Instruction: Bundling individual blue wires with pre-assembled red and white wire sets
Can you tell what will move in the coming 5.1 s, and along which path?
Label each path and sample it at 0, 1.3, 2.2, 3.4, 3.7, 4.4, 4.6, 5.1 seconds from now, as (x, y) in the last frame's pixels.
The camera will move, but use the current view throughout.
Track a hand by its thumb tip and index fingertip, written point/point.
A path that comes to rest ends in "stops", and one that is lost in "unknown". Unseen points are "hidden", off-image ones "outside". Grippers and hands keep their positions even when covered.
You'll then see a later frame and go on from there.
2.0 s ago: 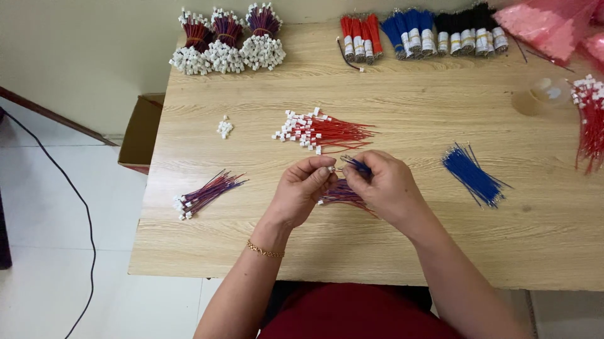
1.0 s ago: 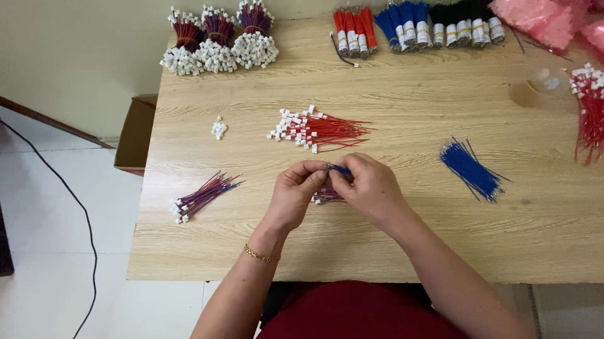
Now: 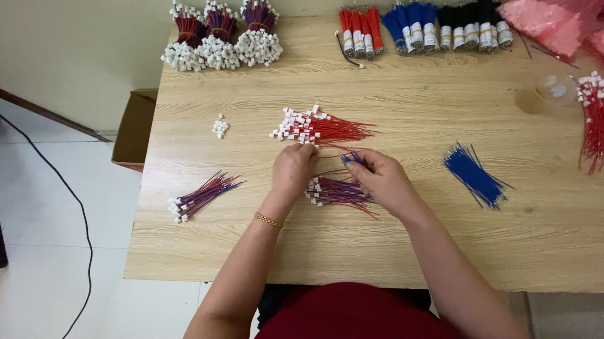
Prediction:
small bunch of blue wires: (354, 158) (359, 166) (355, 167) (349, 159) (386, 135) (356, 146) (356, 154) (355, 172)
red wire with white connector: (328, 155) (338, 168) (333, 170) (329, 174) (335, 172) hidden hidden hidden
red wire with white connector: hidden hidden hidden hidden hidden (326, 139) (328, 149) (336, 170)
left hand: (317, 158)/(315, 155) (334, 169)/(337, 164) (326, 168)/(330, 155) (317, 177)/(319, 164) (317, 172)/(315, 168) (310, 145)/(310, 137) (317, 157)/(318, 149) (331, 170)/(332, 168)
right hand: (351, 166)/(348, 162) (344, 171)/(343, 168) (345, 170)/(347, 166) (343, 162)/(344, 170) (380, 138)/(372, 141) (352, 151)/(350, 147) (348, 156)/(343, 154) (344, 177)/(340, 175)

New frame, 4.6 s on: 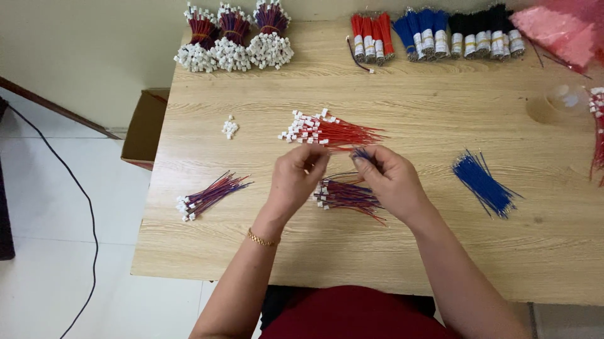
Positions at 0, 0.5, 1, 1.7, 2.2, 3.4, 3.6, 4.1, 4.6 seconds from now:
small bunch of blue wires: (366, 157) (364, 175) (372, 172) (365, 175) (366, 173) (378, 150) (371, 164) (359, 170) (368, 172)
red wire with white connector: (338, 152) (345, 173) (343, 170) (342, 173) (344, 174) hidden hidden hidden hidden
red wire with white connector: hidden hidden hidden hidden hidden hidden (335, 149) (342, 167) (349, 174)
left hand: (327, 159)/(328, 152) (340, 172)/(342, 171) (337, 171)/(339, 161) (337, 174)/(337, 162) (340, 175)/(340, 163) (316, 157)/(309, 148) (314, 154)/(313, 149) (336, 168)/(338, 158) (344, 175)/(345, 171)
right hand: (358, 159)/(353, 157) (353, 180)/(349, 178) (356, 178)/(358, 172) (353, 176)/(357, 172) (354, 176)/(359, 173) (375, 153)/(371, 158) (358, 162)/(357, 167) (348, 171)/(345, 177) (355, 181)/(354, 175)

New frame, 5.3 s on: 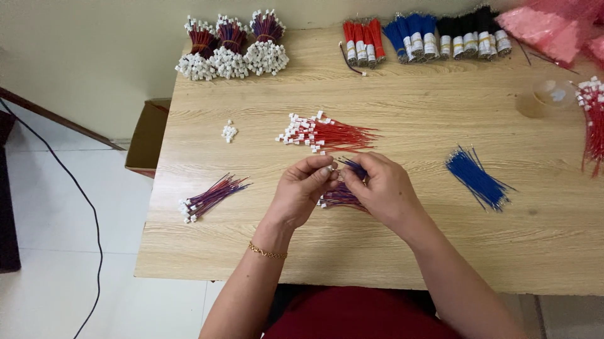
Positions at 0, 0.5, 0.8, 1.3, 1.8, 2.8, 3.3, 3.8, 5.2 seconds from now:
small bunch of blue wires: (356, 169) (354, 169) (352, 169) (346, 173) (374, 136) (363, 166) (362, 160) (357, 165) (378, 135)
left hand: (328, 171)/(330, 161) (330, 171)/(332, 162) (332, 173)/(334, 165) (329, 177)/(332, 170) (322, 161)/(319, 152) (330, 169)/(333, 161) (330, 171)/(332, 160) (323, 168)/(326, 161) (318, 161)/(314, 156)
right hand: (344, 173)/(348, 170) (343, 172)/(347, 171) (342, 172)/(348, 172) (338, 175)/(341, 174) (371, 138)/(366, 144) (346, 171)/(350, 168) (349, 161)/(349, 157) (341, 169)/(347, 166) (376, 140)/(367, 146)

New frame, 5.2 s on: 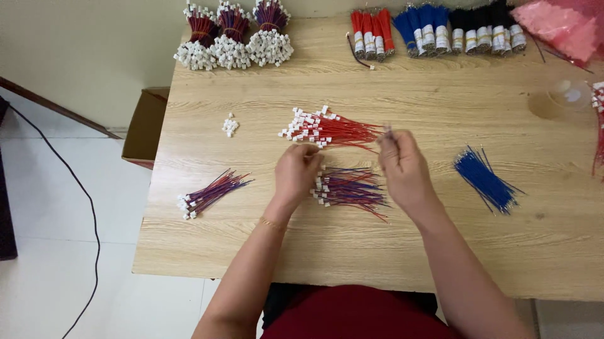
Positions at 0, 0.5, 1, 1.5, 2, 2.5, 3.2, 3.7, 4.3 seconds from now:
small bunch of blue wires: (388, 135) (370, 156) (371, 166) (366, 171) (364, 170) (360, 167) (355, 169) (369, 151) (364, 168)
red wire with white connector: hidden (340, 144) (339, 166) (341, 171) (342, 170) (338, 168) (340, 173) hidden hidden
left hand: (322, 158)/(319, 153) (325, 155)/(319, 149) (327, 167)/(329, 158) (330, 172)/(332, 165) (333, 170)/(334, 163) (331, 167)/(332, 161) (337, 174)/(336, 167) (303, 142)/(300, 137) (319, 161)/(323, 153)
right hand: (386, 140)/(376, 145) (357, 160)/(357, 154) (353, 170)/(355, 167) (352, 174)/(355, 172) (352, 172)/(357, 172) (349, 169)/(353, 171) (346, 170)/(350, 170) (365, 156)/(363, 158) (347, 165)/(347, 165)

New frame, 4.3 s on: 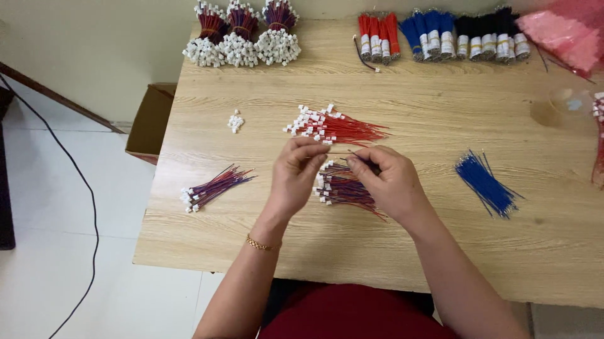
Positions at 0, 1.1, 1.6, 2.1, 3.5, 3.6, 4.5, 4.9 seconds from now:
small bunch of blue wires: (368, 164) (400, 147) (380, 159) (374, 161) hidden hidden hidden hidden
red wire with white connector: (340, 153) (362, 153) (352, 162) (348, 161) (344, 163) (347, 165) hidden hidden
left hand: (324, 155)/(328, 148) (345, 155)/(347, 144) (340, 157)/(343, 146) (338, 159)/(340, 148) (337, 164)/(335, 154) (329, 167)/(328, 159) (328, 146)/(327, 140) (333, 143)/(331, 138)
right hand: (351, 160)/(351, 160) (382, 138)/(382, 141) (366, 157)/(369, 157) (359, 161)/(362, 163) (350, 153)/(350, 162) (368, 136)/(365, 145) (366, 150)/(363, 146) (367, 153)/(368, 150)

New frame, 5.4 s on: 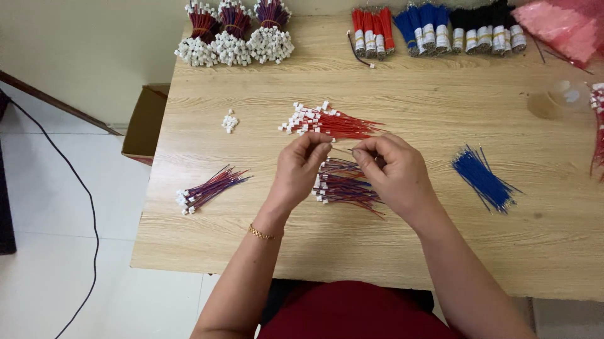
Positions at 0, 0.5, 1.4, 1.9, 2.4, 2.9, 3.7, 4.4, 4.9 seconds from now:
red wire with white connector: (341, 149) (338, 158) (340, 161) (346, 161) (350, 162) hidden hidden hidden hidden
small bunch of blue wires: hidden hidden hidden hidden (469, 161) (495, 146) outside (381, 191) (410, 171)
left hand: (326, 146)/(331, 141) (327, 156)/(332, 150) (333, 158)/(335, 152) (336, 162)/(336, 155) (328, 168)/(329, 159) (441, 215)/(456, 185) (485, 216)/(491, 167) (366, 182)/(376, 161) (316, 144)/(313, 137)
right hand: (356, 150)/(356, 147) (349, 162)/(352, 161) (346, 162)/(350, 163) (362, 163)/(366, 162) (463, 173)/(478, 164) (492, 155)/(494, 155) outside (389, 201)/(378, 190) (406, 175)/(403, 175)

